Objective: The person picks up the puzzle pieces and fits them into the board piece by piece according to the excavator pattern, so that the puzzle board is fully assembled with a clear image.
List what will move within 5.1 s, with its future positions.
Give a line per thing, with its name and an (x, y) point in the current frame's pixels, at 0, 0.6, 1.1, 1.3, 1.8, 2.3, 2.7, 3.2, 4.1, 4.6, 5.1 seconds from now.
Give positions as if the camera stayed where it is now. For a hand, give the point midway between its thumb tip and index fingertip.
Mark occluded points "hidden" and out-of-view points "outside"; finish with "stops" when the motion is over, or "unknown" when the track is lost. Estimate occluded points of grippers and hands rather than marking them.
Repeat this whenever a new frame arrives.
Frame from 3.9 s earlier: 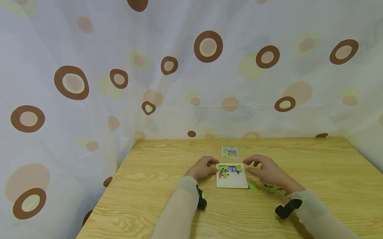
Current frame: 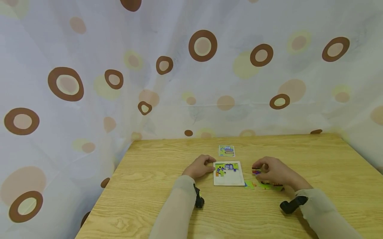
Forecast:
red and purple puzzle piece: (257, 173) (247, 173) (237, 172) (234, 173) (229, 173) stops
right hand: (255, 170) (247, 170) (238, 171) (235, 171) (230, 172) (228, 172) (228, 172) (227, 172) (232, 175) (228, 175) (228, 173)

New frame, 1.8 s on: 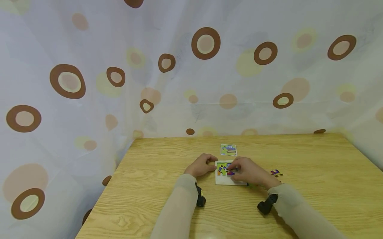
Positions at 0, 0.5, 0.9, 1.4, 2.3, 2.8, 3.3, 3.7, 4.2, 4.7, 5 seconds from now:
right hand: (232, 171) (230, 171) (229, 172) (229, 172) (234, 174) (230, 174) (230, 172) (230, 171) (234, 166) (246, 162) (255, 163)

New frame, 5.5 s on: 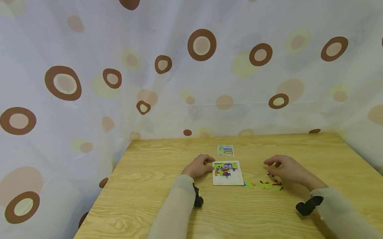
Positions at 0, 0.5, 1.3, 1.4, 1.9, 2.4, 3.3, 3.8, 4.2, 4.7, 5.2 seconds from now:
purple and black puzzle piece: (272, 174) (272, 174) (272, 173) (272, 173) (272, 173) (264, 168) (238, 170) (234, 172) stops
right hand: (266, 165) (273, 170) (271, 170) (272, 170) (273, 170) (266, 166) (240, 168) (236, 170) stops

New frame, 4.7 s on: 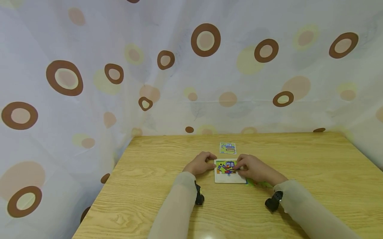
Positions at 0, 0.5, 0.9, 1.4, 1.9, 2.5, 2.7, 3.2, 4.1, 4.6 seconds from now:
green puzzle piece with blue corner: (250, 183) (250, 183) (250, 183) (250, 183) (250, 183) (250, 183) (250, 182) (252, 182) (240, 177) (229, 177)
right hand: (237, 169) (238, 168) (237, 169) (241, 166) (248, 170) (252, 178) (251, 179) (254, 179) (242, 175) (232, 173)

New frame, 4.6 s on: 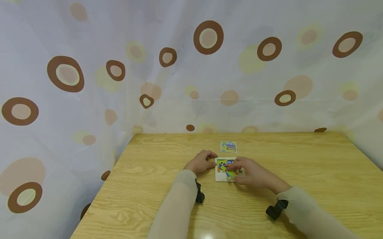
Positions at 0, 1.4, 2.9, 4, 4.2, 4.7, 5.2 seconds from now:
green puzzle piece with blue corner: (230, 175) (221, 176) stops
right hand: (233, 172) (222, 174) stops

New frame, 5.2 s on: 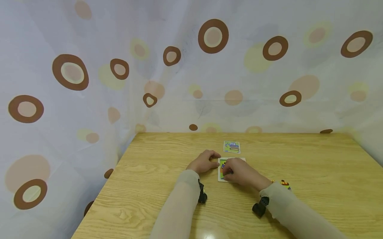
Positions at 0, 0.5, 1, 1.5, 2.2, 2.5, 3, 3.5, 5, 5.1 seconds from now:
green puzzle piece with black marks: hidden hidden hidden (272, 184) (272, 184) (272, 184) (272, 184) (266, 181) (232, 175) (232, 176)
right hand: (226, 174) (227, 173) (238, 169) (262, 171) (276, 178) (272, 179) (271, 180) (264, 179) (234, 174) (234, 175)

